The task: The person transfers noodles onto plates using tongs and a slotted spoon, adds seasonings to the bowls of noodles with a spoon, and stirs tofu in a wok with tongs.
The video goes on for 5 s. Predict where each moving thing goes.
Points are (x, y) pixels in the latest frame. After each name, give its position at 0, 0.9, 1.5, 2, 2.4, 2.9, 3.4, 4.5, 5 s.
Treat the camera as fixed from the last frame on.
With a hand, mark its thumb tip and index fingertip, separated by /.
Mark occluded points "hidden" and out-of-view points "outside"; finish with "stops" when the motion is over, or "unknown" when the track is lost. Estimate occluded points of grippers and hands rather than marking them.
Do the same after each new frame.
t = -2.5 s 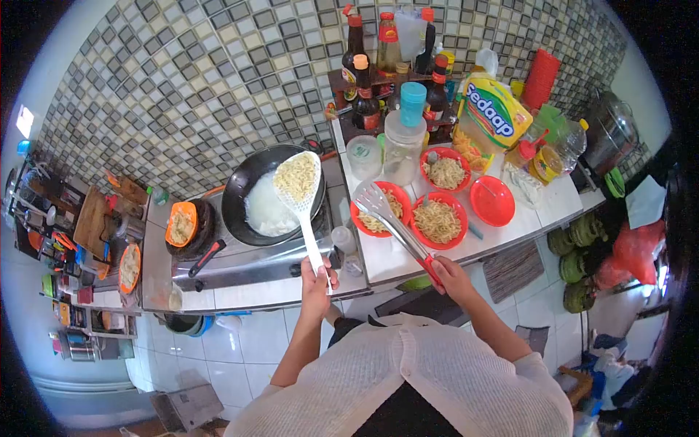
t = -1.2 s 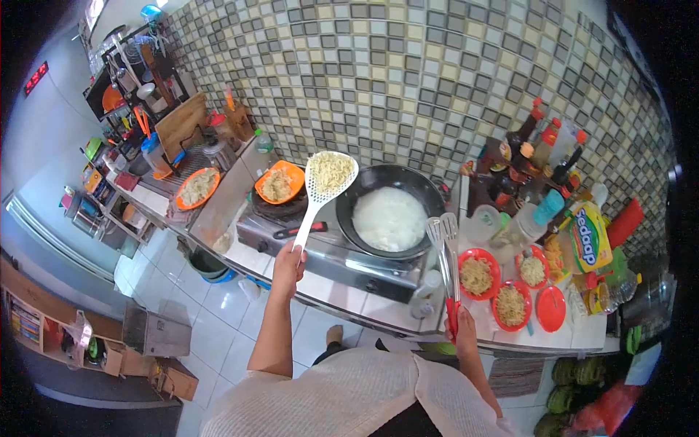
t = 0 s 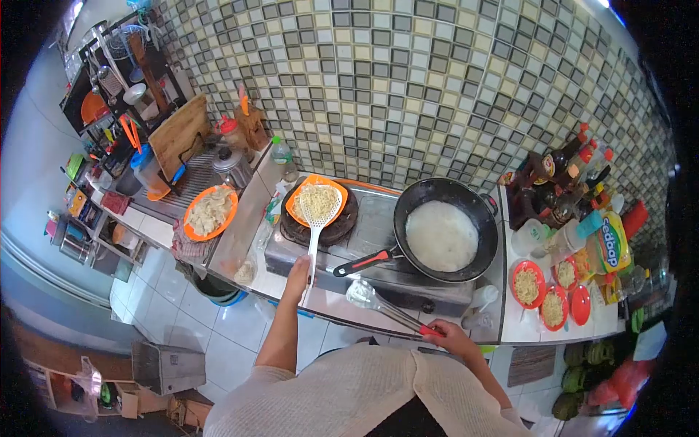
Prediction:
metal tongs with red handle: (395, 312) (359, 260) (373, 258) stops
long metal spoon: (559, 270) (559, 270) (559, 270) (559, 270) (559, 270) (563, 271) (551, 262) (544, 276) (554, 272)
long metal spoon: (583, 309) (583, 309) (583, 309) (583, 309) (583, 309) (583, 309) (583, 309) (584, 292) (591, 274)
left hand: (308, 258)/(312, 262) (266, 310)/(271, 304) (401, 326)/(396, 335) (523, 371)/(513, 375) (573, 359)/(569, 361) (588, 295)/(586, 291) (579, 274)/(576, 259) (561, 295)/(556, 290) (569, 291)/(563, 289)
right hand: (425, 337)/(427, 331) (350, 288)/(359, 264) (437, 363)/(438, 354) (455, 433)/(457, 431) outside (554, 382)/(554, 378) (595, 323)/(594, 318) (591, 294)/(592, 285) (601, 289)/(602, 282)

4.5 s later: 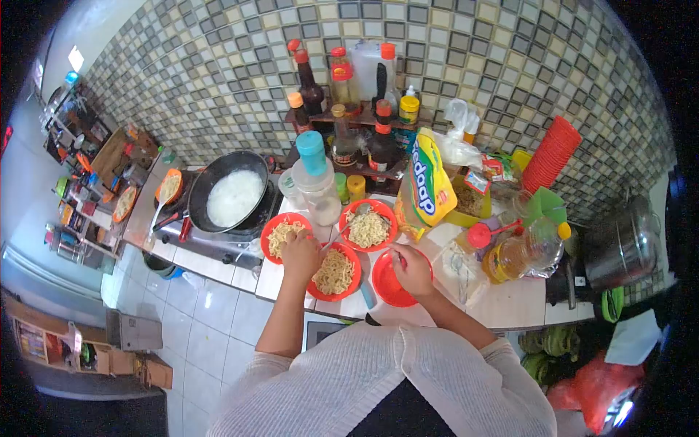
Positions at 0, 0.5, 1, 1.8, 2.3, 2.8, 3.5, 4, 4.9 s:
long metal spoon: (398, 257) (403, 229) (408, 246) (365, 281) (295, 302) (312, 300) (329, 301) (331, 297) (336, 286)
left hand: (324, 254)/(315, 247) (317, 247)/(311, 244) (249, 266)/(247, 268) (274, 285)/(271, 288) (276, 287)/(273, 286) (271, 288)/(274, 275) (277, 289)/(278, 282) (284, 290)/(282, 278) (282, 278)/(285, 276)
right hand: (392, 259)/(390, 245) (412, 253)/(407, 242) (416, 254)/(409, 247) (405, 268)/(389, 278) (285, 308)/(285, 301) (304, 305)/(304, 304) (347, 314)/(336, 314) (341, 305)/(331, 308) (360, 290)/(347, 297)

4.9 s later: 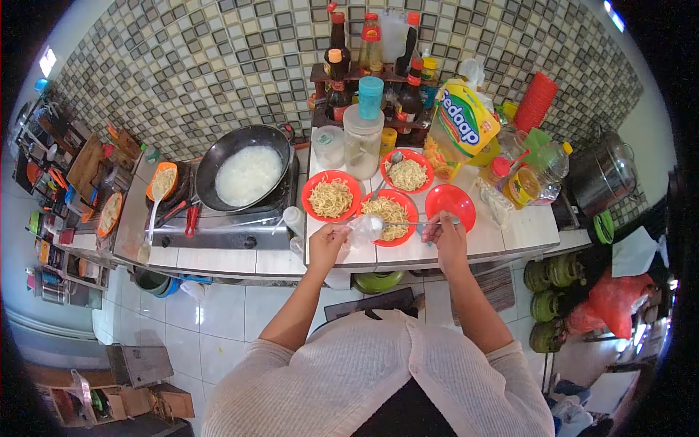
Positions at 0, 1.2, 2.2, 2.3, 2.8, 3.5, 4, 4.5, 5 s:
long metal spoon: (406, 223) (477, 216) (483, 194) (481, 200) (475, 194) (469, 197) (480, 203) (474, 221) (461, 218)
small clear plastic bag of white seasoning: (363, 229) (349, 242) (344, 238) stops
left hand: (347, 230)/(347, 228) (359, 250)/(350, 246) (363, 258)/(358, 259) (364, 254)/(358, 256) (416, 217)/(413, 215) (424, 211)/(422, 212) (426, 196)/(424, 197) (380, 194)/(383, 195) (332, 213)/(335, 212)
right hand: (444, 211)/(433, 221) (490, 231)/(488, 230) (498, 184)/(494, 196) (494, 188)/(491, 200) (491, 189)/(487, 196) (483, 195)/(478, 198) (497, 208)/(490, 209) (490, 230)/(484, 228) (480, 229)/(477, 226)

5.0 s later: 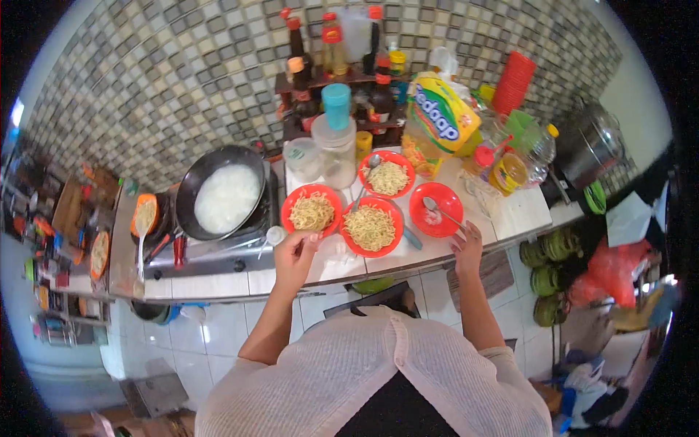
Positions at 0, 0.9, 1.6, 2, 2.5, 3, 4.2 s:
metal tongs with red handle: (179, 241) (179, 241) (179, 241) (179, 241) (179, 241) (176, 247) (200, 185)
black stove knob: (239, 265) (239, 265) (233, 267) (227, 268) (219, 265) stops
left hand: (313, 237)/(316, 235) (263, 262)/(265, 259) (240, 267)/(238, 276) (238, 271)/(232, 274) (213, 262)/(213, 270) (175, 253)/(173, 257) (183, 262)/(190, 248)
right hand: (469, 226)/(466, 222) (452, 228)/(453, 235) (285, 211)/(293, 214) (236, 229)/(241, 229) (219, 215)/(226, 215) (225, 214)/(231, 214) (199, 205)/(203, 206)

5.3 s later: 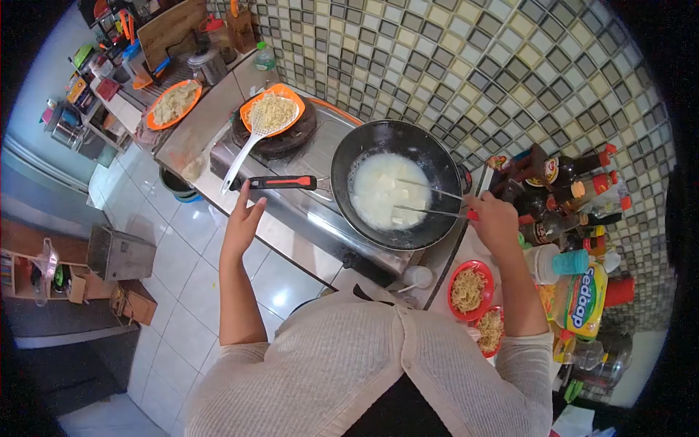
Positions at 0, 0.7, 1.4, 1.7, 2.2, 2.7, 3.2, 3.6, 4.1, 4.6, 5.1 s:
metal tongs with red handle: (439, 202) (426, 208) (450, 203) (443, 195) (431, 172) (429, 160) (447, 161) (434, 166) (426, 164) (454, 168) (423, 194)
left hand: (264, 200)/(248, 182) (261, 213)/(260, 203) (348, 269)/(335, 271) (332, 266)/(320, 269) (319, 269)/(312, 273) stops
right hand: (473, 220)/(471, 201) (448, 225)/(450, 234) (474, 232)/(481, 209) (469, 214)/(471, 194) (448, 157)/(448, 156) (444, 138)/(442, 138) (467, 145)/(464, 145) (445, 155)/(440, 151) (436, 155)/(435, 156) (469, 159)/(466, 154) (444, 196)/(448, 189)

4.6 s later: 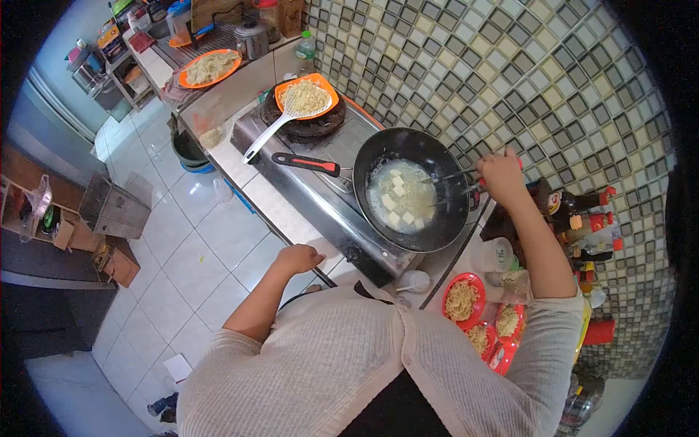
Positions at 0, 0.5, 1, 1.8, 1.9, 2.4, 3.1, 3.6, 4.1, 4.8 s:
metal tongs with red handle: (470, 181) (440, 199) (450, 181) (442, 195) (444, 192) (439, 172) (427, 170) (446, 174) (453, 174) (451, 167)
right hand: (485, 176)/(483, 171) (459, 203)/(463, 198) (469, 185)/(471, 183) (467, 205)/(466, 197) (466, 199)/(466, 193) (465, 172)/(459, 160) (437, 156)/(436, 156) (466, 173)/(466, 173) (468, 170)/(466, 167) (473, 160)/(473, 162)

